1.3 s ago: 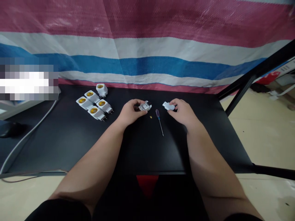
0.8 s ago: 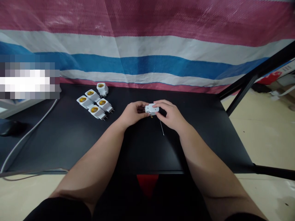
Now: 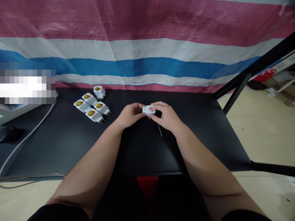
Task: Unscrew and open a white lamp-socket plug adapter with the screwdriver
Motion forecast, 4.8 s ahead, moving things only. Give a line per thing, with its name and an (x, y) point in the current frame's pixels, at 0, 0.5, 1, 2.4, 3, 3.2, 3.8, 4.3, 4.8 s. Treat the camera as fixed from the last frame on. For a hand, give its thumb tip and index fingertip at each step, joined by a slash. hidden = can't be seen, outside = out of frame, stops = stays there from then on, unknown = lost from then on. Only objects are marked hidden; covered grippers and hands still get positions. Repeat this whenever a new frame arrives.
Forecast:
white lamp-socket adapter body: (147, 112) (176, 99) stops
white adapter back cover: (149, 109) (176, 95) stops
white lamp-socket plug adapter: (102, 108) (102, 108) hidden (126, 104) stops
small brass screw: (149, 118) (149, 118) (149, 118) (151, 119) (163, 112) (167, 110) (177, 104) (177, 104) hidden
left hand: (148, 116)/(147, 109) (133, 104)/(133, 97) (115, 104)/(114, 98) (131, 105)/(127, 101) (133, 106)/(129, 102) stops
right hand: (151, 115)/(149, 112) (176, 100)/(177, 96) (183, 99)/(180, 93) (153, 119)/(152, 120) (179, 103)/(178, 103) (180, 105)/(178, 105) (182, 100)/(181, 94) (183, 105)/(181, 104) (182, 107)/(177, 104)

